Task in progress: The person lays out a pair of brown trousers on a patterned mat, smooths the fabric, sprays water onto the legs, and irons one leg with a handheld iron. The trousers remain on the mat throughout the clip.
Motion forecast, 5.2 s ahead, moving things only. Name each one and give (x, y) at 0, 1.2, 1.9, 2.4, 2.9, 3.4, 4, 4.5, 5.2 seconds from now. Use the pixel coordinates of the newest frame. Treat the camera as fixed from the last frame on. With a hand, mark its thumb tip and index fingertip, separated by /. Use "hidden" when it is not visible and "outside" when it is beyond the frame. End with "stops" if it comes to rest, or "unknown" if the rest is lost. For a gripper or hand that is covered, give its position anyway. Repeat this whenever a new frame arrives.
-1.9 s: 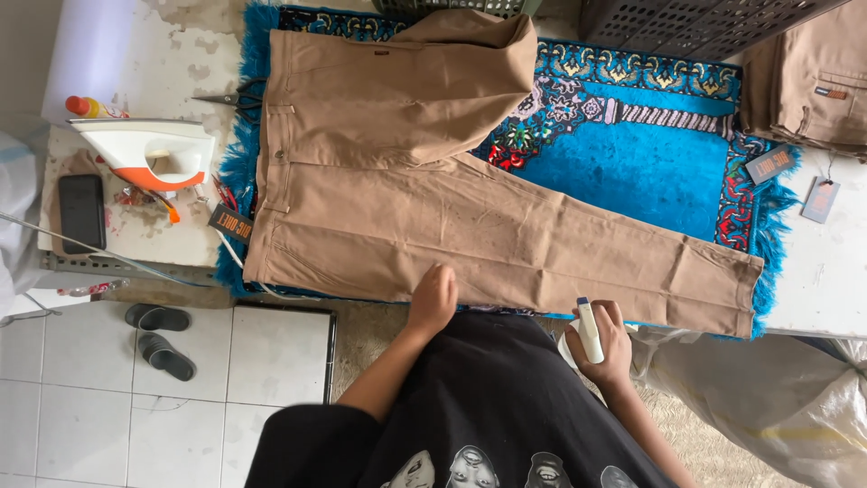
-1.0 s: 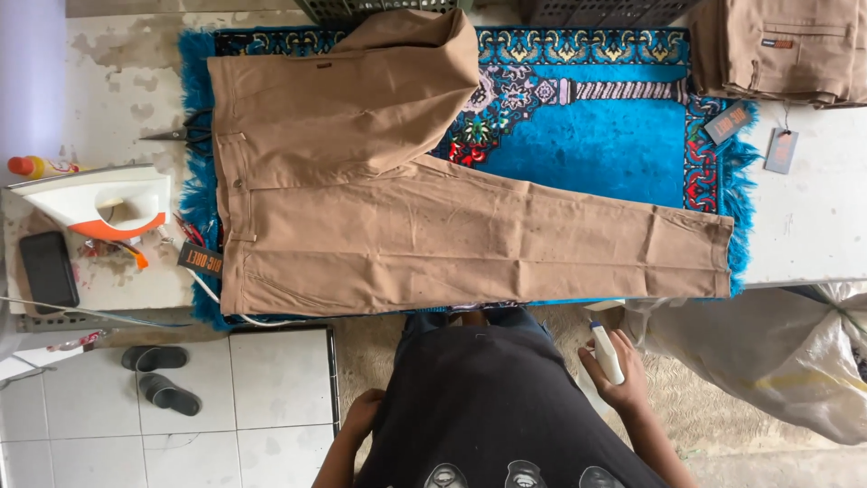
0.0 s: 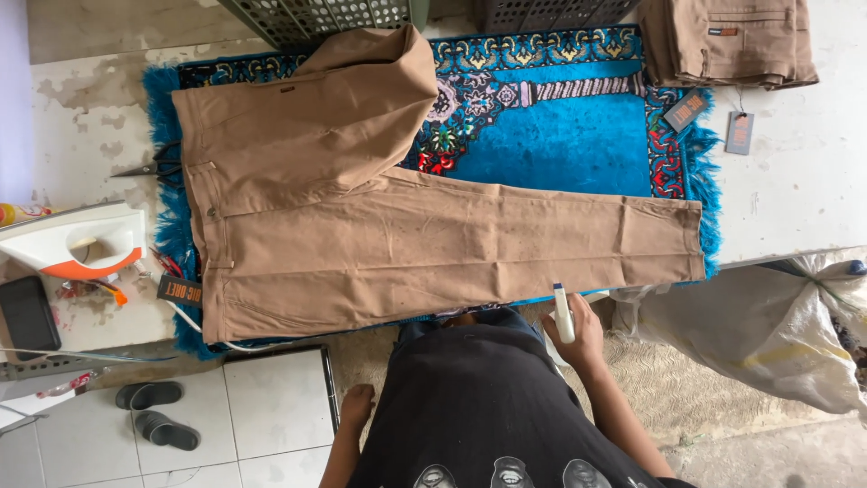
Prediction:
white spray bottle with blue nozzle: (561, 328) (603, 324) (652, 312) (657, 336) (680, 335) (681, 325) (671, 328) (676, 312) (656, 314)
left hand: (371, 385)/(377, 391) (478, 302)/(488, 274) (518, 300)/(544, 289) stops
right hand: (543, 316)/(555, 309) (587, 309)/(600, 297) (647, 289)/(661, 281) (640, 325)/(647, 318) (679, 308)/(685, 305) (683, 299)/(698, 295) (659, 308)/(666, 301) (674, 289)/(682, 283) (640, 298)/(647, 295)

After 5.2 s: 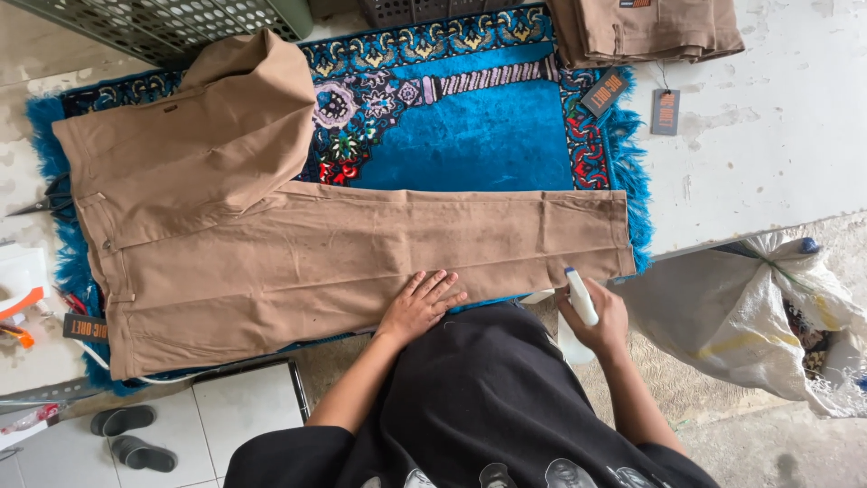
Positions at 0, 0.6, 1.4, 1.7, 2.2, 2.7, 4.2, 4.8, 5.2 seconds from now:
white spray bottle with blue nozzle: (576, 317) (535, 297) (471, 343) (409, 335) (323, 321) (262, 332) (230, 340) (327, 359) (332, 373)
left hand: (445, 309)/(467, 295) (422, 315)/(435, 285) (281, 354)/(263, 315) (261, 369)/(241, 334) (195, 344)/(181, 362) (124, 361)/(132, 359) (139, 355)/(137, 351) (144, 356)/(133, 353) (160, 353)/(142, 350)
right hand: (558, 301)/(567, 297) (512, 282)/(521, 277) (440, 340)/(451, 337) (380, 338)/(383, 326) (301, 329)/(305, 315) (237, 339)/(244, 323) (208, 345)/(216, 326) (309, 363)/(320, 342) (306, 371)/(323, 357)

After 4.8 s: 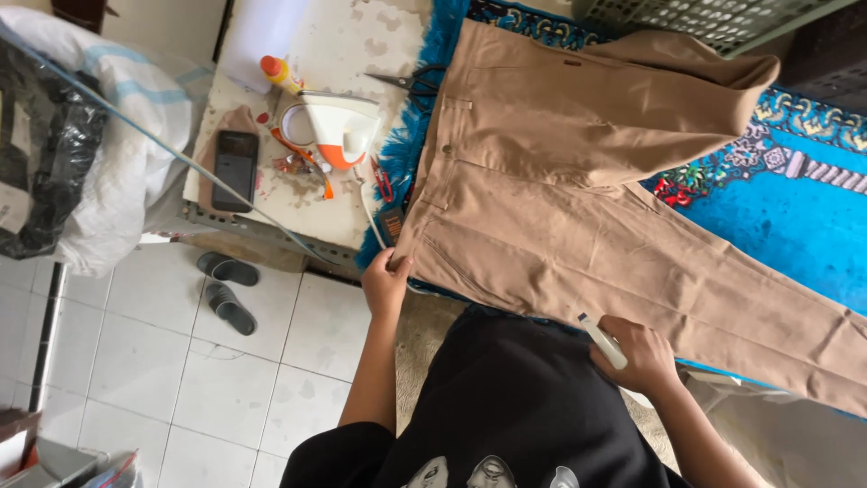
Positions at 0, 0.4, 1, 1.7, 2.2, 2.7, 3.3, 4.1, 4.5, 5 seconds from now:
white spray bottle with blue nozzle: (612, 358) (615, 373) (587, 355) (643, 399) (671, 410) (632, 367) (395, 297) (321, 210) stops
white and orange iron: (341, 129) (341, 129) (341, 129) (341, 129) (341, 129) (341, 129) (341, 129) (334, 122) (466, 213) (791, 363)
left hand: (411, 260)/(395, 251) (417, 264)/(394, 251) (416, 266)/(393, 254) (560, 306)/(554, 305) (560, 308)/(556, 312) (499, 307)/(490, 315) (424, 298)/(383, 274) (352, 226)/(294, 223) (458, 304)/(389, 278) (633, 358)/(630, 340)
right hand: (591, 352)/(603, 337) (587, 358)/(600, 353) (555, 346)/(567, 330) (616, 384)/(631, 375) (651, 385)/(666, 381) (608, 355)/(626, 343) (409, 335)/(385, 266) (324, 167)/(345, 151) (487, 240)/(479, 224) (831, 344)/(787, 357)

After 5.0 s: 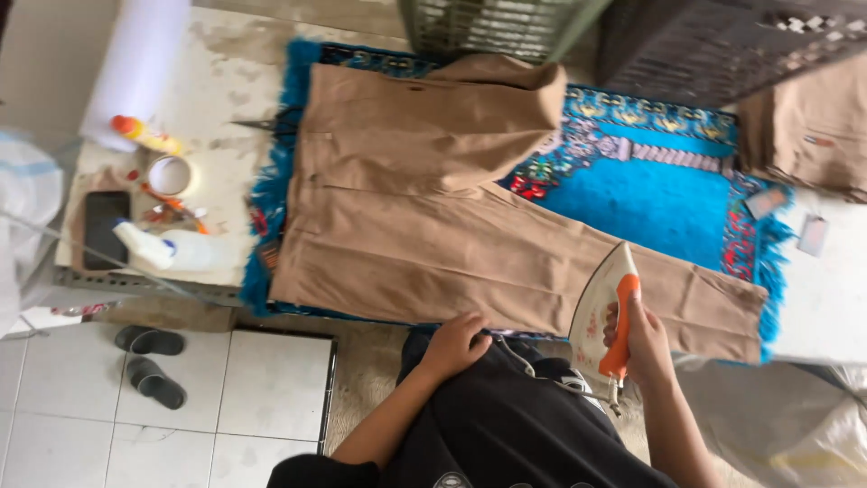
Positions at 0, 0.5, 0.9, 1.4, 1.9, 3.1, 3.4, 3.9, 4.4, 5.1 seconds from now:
white and orange iron: (607, 314) (579, 304) (580, 269) (576, 314) (578, 271) (579, 267) (581, 263) (583, 291) (591, 269) (596, 275)
left hand: (492, 339)/(492, 324) (523, 335)/(532, 300) (510, 338)/(525, 306) (508, 339)/(524, 307) (494, 331)/(522, 308) (543, 288)/(544, 255) (540, 289)/(544, 254) (539, 291)/(544, 255) (539, 290)/(542, 255) (546, 297)/(554, 266)
right hand: (636, 291)/(612, 312) (577, 285)/(580, 298) (585, 249)/(585, 265) (579, 300)/(581, 316) (581, 252)/(583, 267) (580, 252)/(591, 266) (580, 250)/(591, 265) (586, 279)/(596, 291) (588, 256)/(600, 271) (591, 257)/(602, 279)

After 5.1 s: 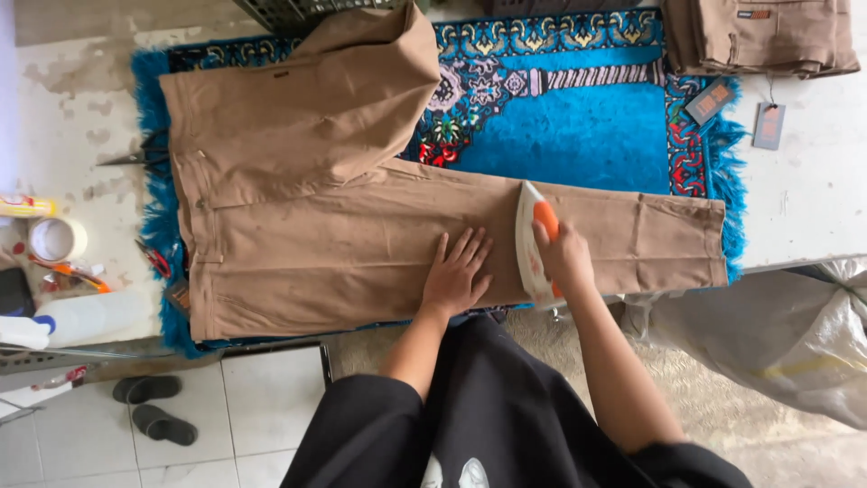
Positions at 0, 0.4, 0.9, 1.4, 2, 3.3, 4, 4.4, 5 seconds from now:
white and orange iron: (536, 241) (528, 250) (537, 302) (526, 232) (540, 230) (554, 267) (680, 257) (578, 258) (674, 245)
left hand: (491, 276)/(493, 240) (490, 277)/(491, 239) (489, 288)/(486, 247) (489, 285)/(486, 246) (489, 285)/(485, 246) (515, 265)/(508, 225) stops
right hand: (531, 221)/(551, 240) (527, 237)/(545, 255) (532, 294)/(555, 308) (523, 215)/(543, 233) (536, 214)/(557, 227) (548, 257)/(566, 269) (695, 230)/(697, 242) (580, 248)/(598, 255) (685, 219)/(686, 236)

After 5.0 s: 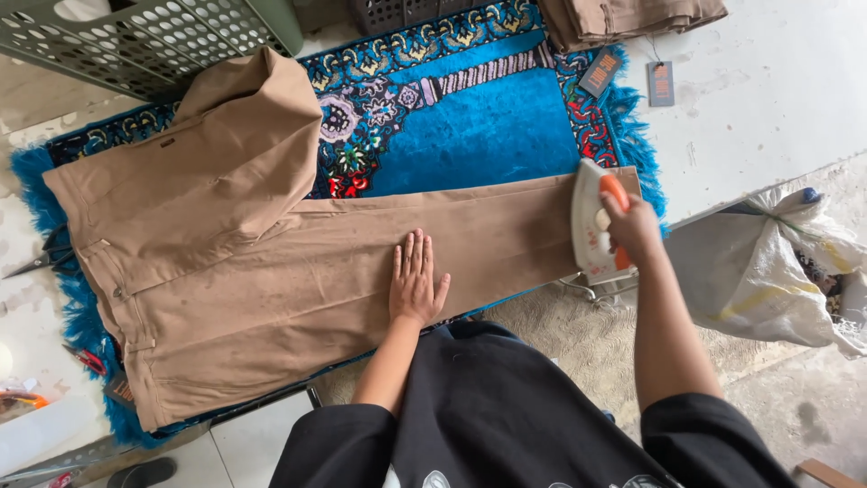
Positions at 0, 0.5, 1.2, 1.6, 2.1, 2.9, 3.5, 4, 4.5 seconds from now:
white and orange iron: (597, 220) (500, 231) (516, 221) (476, 214) (568, 197) (612, 213) (553, 257) (573, 261) (610, 238)
left hand: (448, 278)/(428, 238) (445, 279)/(429, 239) (449, 281)/(429, 239) (451, 284)/(422, 241) (446, 279)/(423, 239) (438, 274)/(425, 242) (426, 288)/(403, 257) (426, 287)/(404, 255) (423, 294)/(403, 262)
right hand: (600, 194)/(607, 208) (492, 224)/(516, 230) (512, 201)/(523, 215) (466, 202)/(493, 207) (572, 166)/(581, 185) (611, 189)/(623, 194) (564, 265)/(544, 248) (590, 275)/(565, 262) (628, 250)/(607, 234)

